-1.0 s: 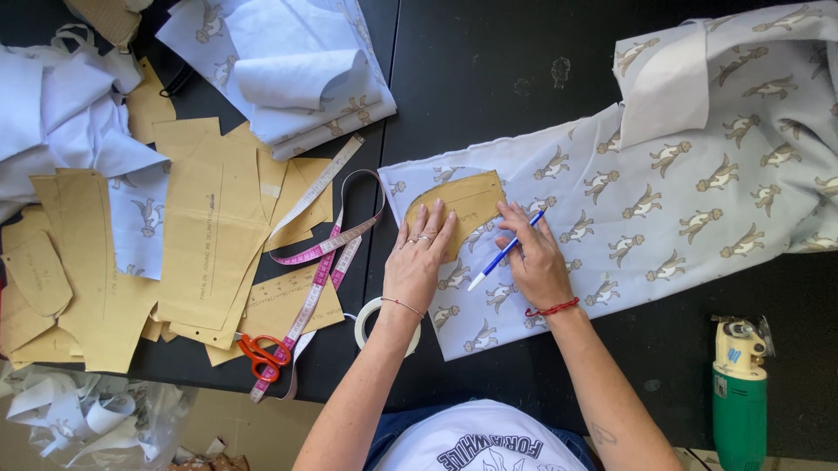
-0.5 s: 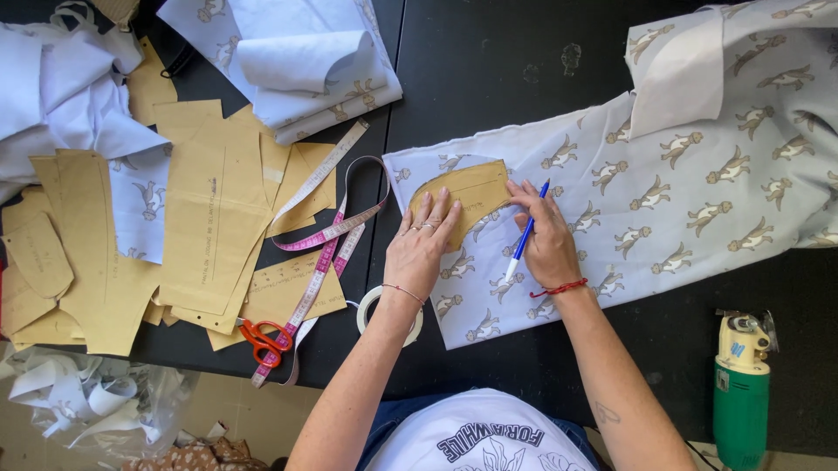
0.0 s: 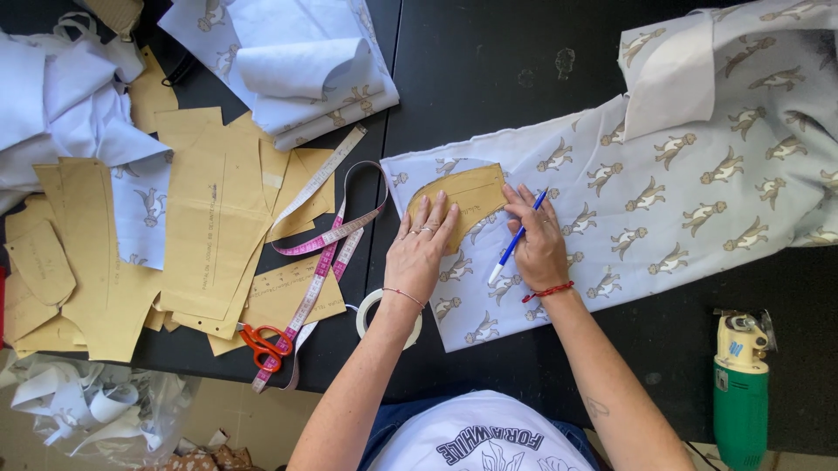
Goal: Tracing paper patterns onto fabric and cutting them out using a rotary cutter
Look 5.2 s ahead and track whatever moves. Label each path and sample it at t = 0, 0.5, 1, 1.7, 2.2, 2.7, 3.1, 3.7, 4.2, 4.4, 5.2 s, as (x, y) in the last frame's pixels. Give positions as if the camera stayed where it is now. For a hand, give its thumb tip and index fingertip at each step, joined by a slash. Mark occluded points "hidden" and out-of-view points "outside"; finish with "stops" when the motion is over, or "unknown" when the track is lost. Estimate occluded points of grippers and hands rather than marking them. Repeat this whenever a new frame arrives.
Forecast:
blue and white pen: (519, 235) (515, 238) (517, 238) (519, 242) (564, 207) (543, 238) (534, 231) (534, 200) (471, 258) (472, 260) (441, 195)
left hand: (445, 250)/(458, 208) (444, 249)/(457, 208) (445, 248)/(457, 207) (444, 250)/(457, 211) (476, 207)/(493, 187) (472, 210)/(496, 182) (454, 234)/(494, 189) (450, 243)/(492, 190) (475, 252)/(484, 202) (469, 256)/(484, 201) (454, 250)/(458, 229)
right hand: (505, 222)/(501, 210) (503, 224)/(501, 212) (505, 224)/(502, 213) (506, 225)/(502, 216) (534, 184)/(530, 170) (520, 211)/(520, 208) (494, 235)/(496, 232) (501, 209)/(505, 208) (439, 267)/(442, 262) (441, 266)/(441, 259) (414, 209)/(409, 206)

